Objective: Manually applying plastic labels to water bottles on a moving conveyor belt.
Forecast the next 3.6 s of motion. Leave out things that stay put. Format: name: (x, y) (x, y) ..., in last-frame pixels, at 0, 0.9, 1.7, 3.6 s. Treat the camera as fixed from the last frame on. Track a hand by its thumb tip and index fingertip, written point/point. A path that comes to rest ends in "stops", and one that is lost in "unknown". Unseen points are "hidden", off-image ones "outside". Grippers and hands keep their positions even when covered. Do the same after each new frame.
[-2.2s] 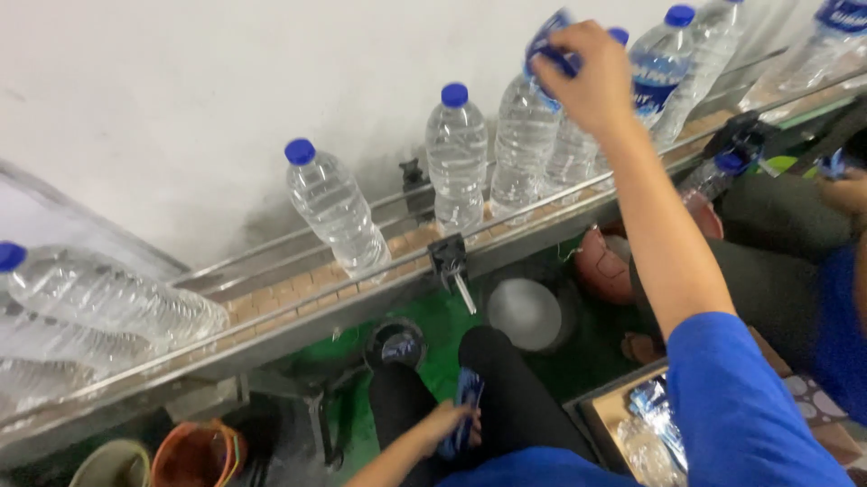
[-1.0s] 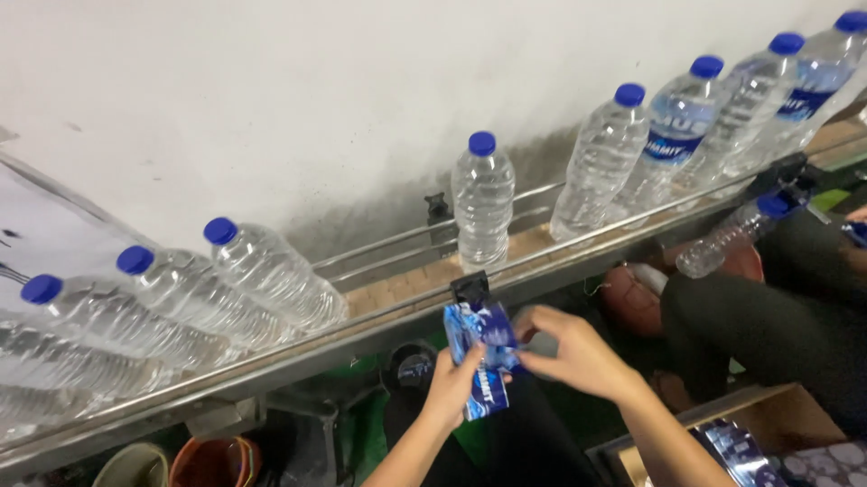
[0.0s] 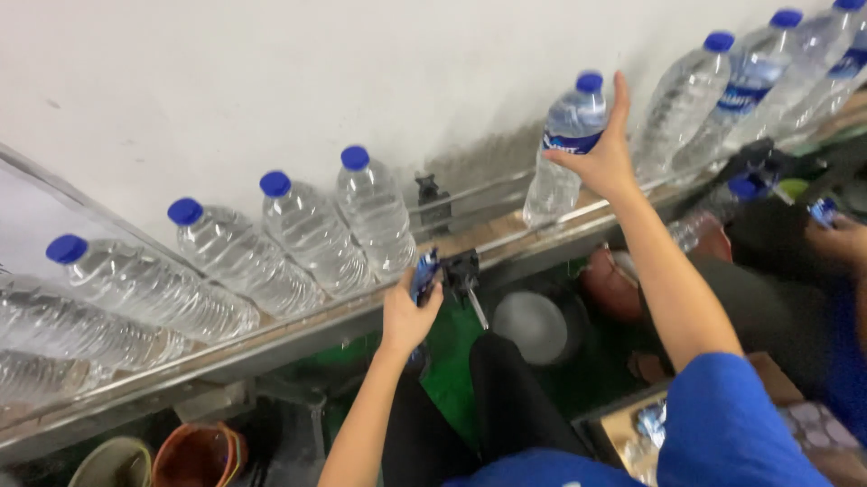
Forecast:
stack of blue plastic labels: (425, 276) (457, 367) (474, 394) (477, 385)
blue Summit sleeve label: (573, 131) (655, 119) (655, 119) hidden
blue Summit sleeve label: hidden (483, 340) (475, 124) (683, 88)
left hand: (436, 284)/(431, 276) (468, 345)/(477, 344) (504, 393)/(500, 402) (490, 390)/(498, 376)
right hand: (549, 146)/(624, 69) (496, 357)/(497, 349) (473, 150)/(475, 80) unknown

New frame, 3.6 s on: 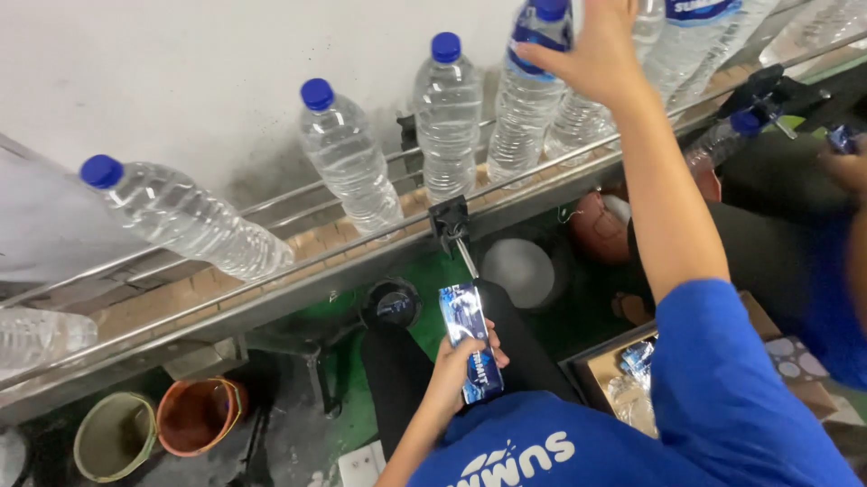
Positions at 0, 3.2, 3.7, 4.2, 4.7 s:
stack of blue plastic labels: (470, 338) (514, 220) (500, 222) stops
blue Summit sleeve label: hidden hidden (528, 206) (509, 148) (489, 84)
left hand: (483, 342)/(491, 328) (533, 223)/(531, 218) (540, 210)/(510, 213) (514, 201)/(528, 208) (518, 219)/(527, 206)

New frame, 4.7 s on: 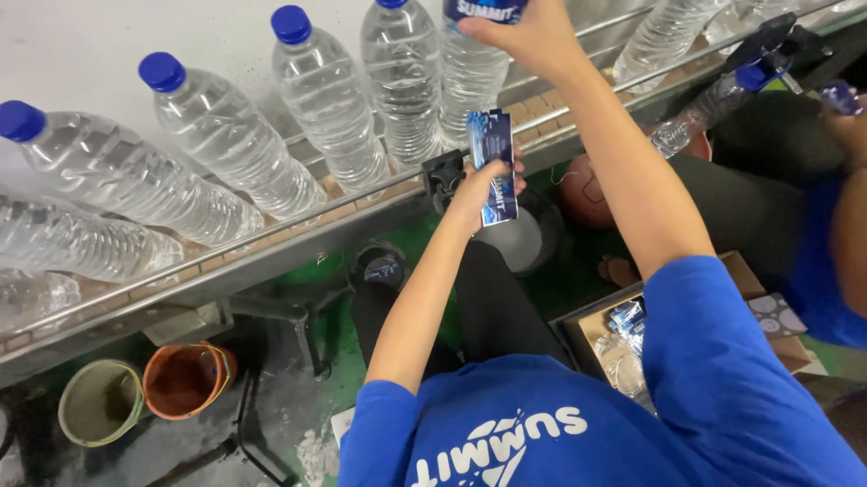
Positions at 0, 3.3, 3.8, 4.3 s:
stack of blue plastic labels: (493, 165) (493, 176) (496, 184) (496, 171)

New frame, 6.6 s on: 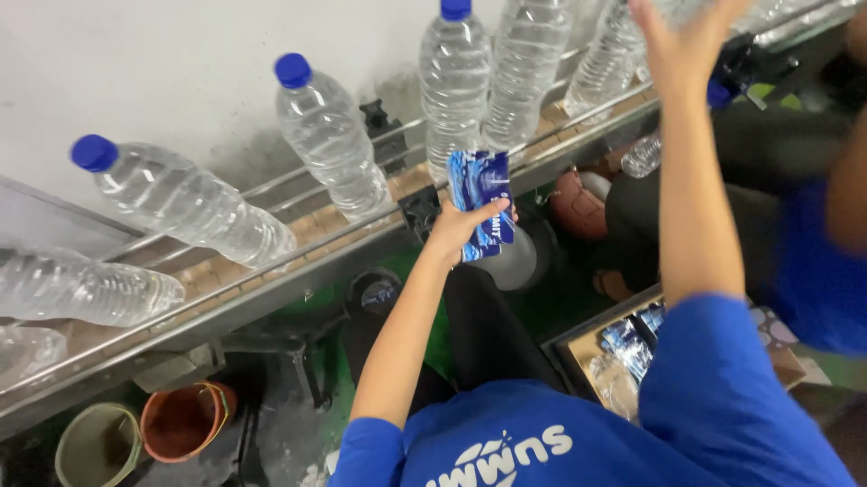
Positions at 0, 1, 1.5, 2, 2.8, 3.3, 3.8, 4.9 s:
blue Summit sleeve label: hidden hidden (487, 197) (421, 61) (519, 64) (586, 37) stops
blue Summit sleeve label: hidden hidden hidden hidden hidden hidden (454, 122) (479, 75)
left hand: (526, 198)/(507, 195) (533, 203)/(508, 193) (506, 179)/(483, 196) (483, 177)/(508, 189) (506, 200)/(510, 193) (534, 197)/(509, 192) (476, 174)/(507, 191) (507, 197)/(506, 190)
right hand: (633, 28)/outside (553, 54)/outside (506, 198)/(513, 180) (432, 73)/outside (505, 77)/(555, 5) (522, 187)/(548, 149) (471, 123)/(476, 103) (477, 111)/(530, 10)

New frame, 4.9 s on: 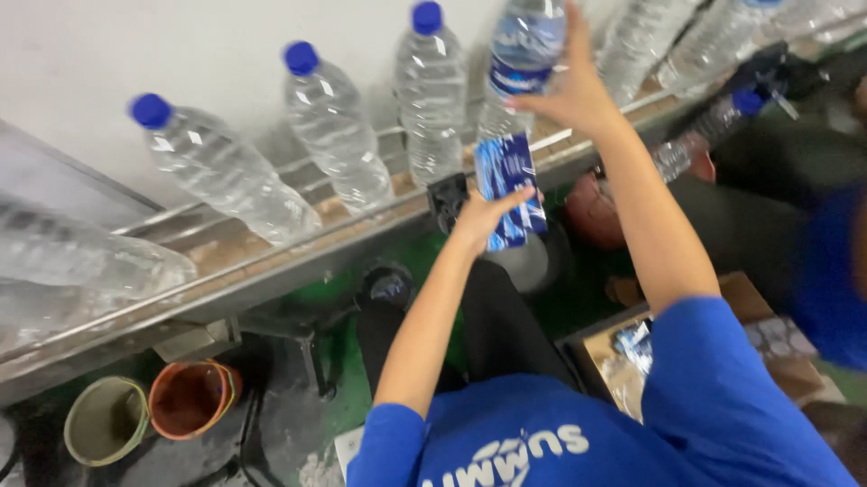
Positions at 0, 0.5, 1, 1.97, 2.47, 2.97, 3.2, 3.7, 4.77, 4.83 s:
stack of blue plastic labels: (509, 189) (501, 202) (498, 196) (508, 192) (498, 198) (490, 186) (493, 187) (505, 183) (497, 190) (495, 188)
blue Summit sleeve label: (526, 60) (600, 46) (600, 46) (600, 46) hidden hidden hidden hidden hidden hidden
blue Summit sleeve label: hidden (516, 167) (459, 34) (561, 53) (639, 36) (639, 36) (639, 36) (639, 36) hidden hidden
blue Summit sleeve label: hidden hidden hidden hidden (509, 174) (470, 90) (448, 44) (498, 63) (614, 27) (614, 27)
left hand: (532, 192)/(530, 185) (505, 171)/(517, 185) (524, 182)/(521, 195) (533, 192)/(533, 190) (506, 171)/(518, 189) (511, 168)/(513, 189) (511, 184)/(515, 182) (526, 182)/(521, 171) (503, 161)/(523, 186) (506, 162)/(523, 185)
right hand: (508, 105)/(568, 7) (521, 174)/(523, 154) (450, 55)/outside (545, 90)/(619, 10) (515, 184)/(524, 162) unknown

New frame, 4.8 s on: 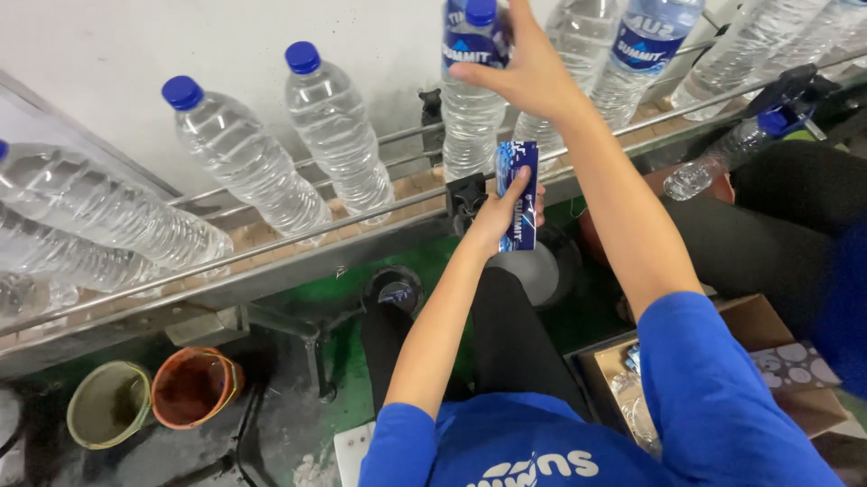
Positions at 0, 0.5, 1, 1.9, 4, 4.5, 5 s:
blue Summit sleeve label: (477, 41) (556, 43) (603, 17) hidden hidden hidden hidden
blue Summit sleeve label: hidden hidden hidden hidden hidden (577, 39) (620, 32)
left hand: (529, 169)/(544, 193) (538, 200)/(547, 191) (552, 199)/(552, 194) (533, 198)/(543, 198) (542, 185)/(533, 199) (525, 198)/(536, 195) (544, 196)/(543, 189)
right hand: (453, 70)/outside (534, 62)/outside (597, 90)/(703, 28) unknown

